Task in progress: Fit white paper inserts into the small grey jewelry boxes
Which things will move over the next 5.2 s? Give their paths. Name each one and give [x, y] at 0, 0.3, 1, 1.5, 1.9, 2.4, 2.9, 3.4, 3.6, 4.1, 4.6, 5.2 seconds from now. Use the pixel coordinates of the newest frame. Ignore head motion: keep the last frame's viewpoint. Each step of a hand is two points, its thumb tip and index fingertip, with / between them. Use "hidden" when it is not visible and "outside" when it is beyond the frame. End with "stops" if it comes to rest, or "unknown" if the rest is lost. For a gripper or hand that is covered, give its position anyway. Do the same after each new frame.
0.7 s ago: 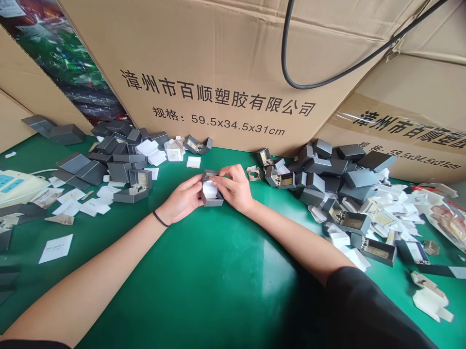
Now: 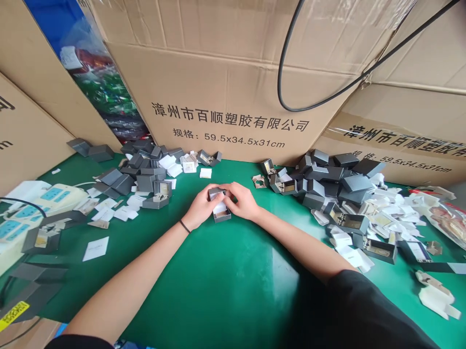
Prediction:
grey hinged jewelry box: [219, 205] [195, 205] [196, 212] [189, 210] [211, 193] [212, 196] [208, 192] [210, 193] [210, 193] [209, 191] [208, 188] [217, 189]
small flat white paper insert: [216, 197] [192, 197] hidden hidden hidden hidden [203, 188] [204, 188] [203, 188] [203, 186] hidden hidden
folded white paper insert: [189, 163] [189, 163] [181, 171] [229, 188] [229, 192] [228, 190] [231, 183] [227, 182] [227, 182] [226, 183] [226, 183] [229, 180]
left hand: [224, 191]/[222, 186] [201, 190]/[202, 188] [200, 198]/[202, 198] [195, 194]/[202, 194] [212, 180]/[214, 180] [214, 187]/[215, 181] [204, 186]/[205, 174] [206, 186]/[209, 176] [206, 186]/[209, 177] [206, 185]/[208, 175] [203, 184]/[205, 172] [219, 195]/[215, 171]
right hand: [225, 194]/[220, 187] [219, 189]/[212, 191] [176, 177]/[176, 165] [230, 186]/[220, 180] [236, 189]/[227, 180] [237, 196]/[229, 185] [235, 190]/[233, 174] [230, 192]/[228, 178] [230, 191]/[228, 178] [230, 192]/[228, 178] [231, 191]/[229, 177] [232, 190]/[233, 169]

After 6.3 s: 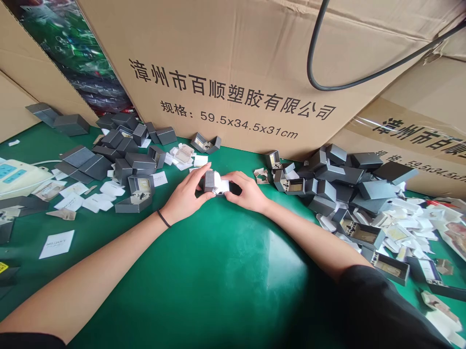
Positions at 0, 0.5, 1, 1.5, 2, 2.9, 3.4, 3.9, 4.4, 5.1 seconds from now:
folded white paper insert: [221, 184] [218, 186] [218, 185] [221, 186] [221, 185] [224, 189] [225, 192] [222, 191] [221, 194] [221, 195]
left hand: [213, 193]/[211, 164] [213, 193]/[211, 166] [213, 192]/[211, 166] [213, 192]/[215, 170] [214, 191]/[214, 170] [217, 194]/[219, 172] [217, 194]/[220, 172] [216, 192]/[218, 173] [215, 194]/[217, 168] [214, 194]/[220, 169]
right hand: [226, 193]/[220, 181] [225, 196]/[220, 185] [225, 198]/[221, 185] [227, 189]/[226, 192] [222, 194]/[224, 179] [223, 193]/[217, 187] [221, 197]/[218, 193] [220, 199]/[216, 188] [220, 200]/[216, 194] [219, 200]/[218, 197]

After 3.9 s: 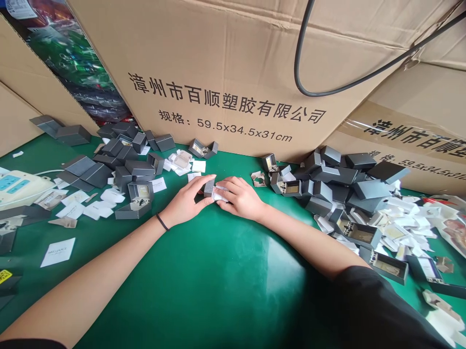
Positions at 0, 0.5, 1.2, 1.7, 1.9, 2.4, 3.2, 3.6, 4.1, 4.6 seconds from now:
grey hinged jewelry box: [212, 190] [213, 190] [213, 190] [215, 192] [215, 192] [215, 191] [214, 193] [212, 189] [210, 185] [219, 184]
folded white paper insert: [219, 195] [219, 198] [218, 199] [219, 200] [219, 201] [219, 201] [218, 201] [217, 196] [215, 193] [226, 187]
right hand: [218, 203]/[213, 192] [218, 204]/[214, 198] [217, 204]/[216, 201] [217, 203]/[214, 203] [218, 204]/[214, 204] [218, 204]/[214, 203] [217, 204]/[213, 203] [216, 204]/[211, 200] [217, 203]/[213, 194] [223, 194]/[219, 182]

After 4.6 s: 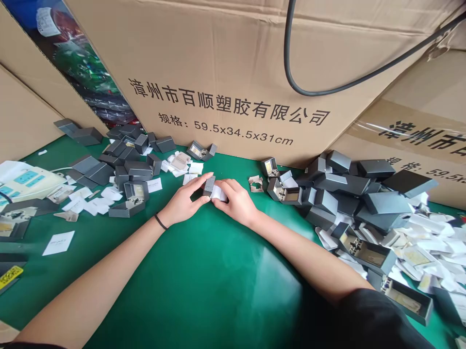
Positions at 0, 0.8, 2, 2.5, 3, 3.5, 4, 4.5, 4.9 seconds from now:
left hand: [211, 197]/[212, 174] [210, 205]/[209, 186] [209, 207]/[210, 194] [210, 206]/[210, 186] [209, 205]/[211, 187] [209, 203]/[214, 189] [211, 202]/[215, 191] [208, 201]/[216, 190] [200, 198]/[202, 180]
right hand: [215, 199]/[211, 186] [222, 191]/[219, 179] [219, 195]/[216, 188] [216, 197]/[212, 187] [216, 197]/[216, 182] [216, 197]/[217, 187] [214, 198]/[213, 188] stops

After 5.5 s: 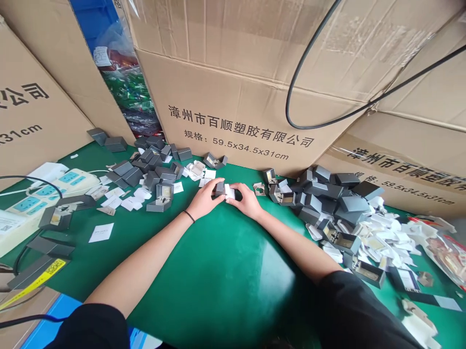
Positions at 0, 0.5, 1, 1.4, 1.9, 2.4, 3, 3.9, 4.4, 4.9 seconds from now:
right hand: [225, 201]/[228, 190] [228, 200]/[227, 189] [231, 199]/[226, 194] [229, 201]/[226, 200] [229, 203]/[223, 202] [228, 204]/[223, 203] [228, 207]/[223, 202] [240, 187]/[234, 185] [234, 196]/[235, 198] [234, 196]/[236, 196]

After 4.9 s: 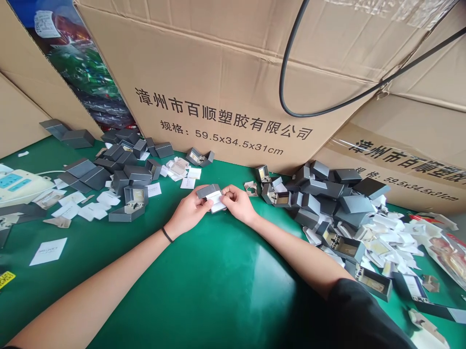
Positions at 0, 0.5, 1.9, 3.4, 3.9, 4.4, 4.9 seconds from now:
grey hinged jewelry box: [212, 198] [214, 198] [218, 186] [357, 176] hidden hidden hidden
grey hinged jewelry box: [130, 205] [130, 205] [130, 205] [130, 205] [130, 205] [130, 205] [166, 204]
left hand: [215, 200]/[213, 188] [212, 201]/[211, 190] [209, 199]/[210, 181] [343, 174]/[335, 157] [239, 208]/[244, 206] [172, 219]/[181, 203] [173, 215]/[170, 194]
right hand: [221, 198]/[222, 197] [219, 198]/[220, 199] [215, 197]/[214, 188] [352, 186]/[376, 170] [355, 195]/[363, 175] [197, 186]/[199, 196] [204, 179]/[198, 175]

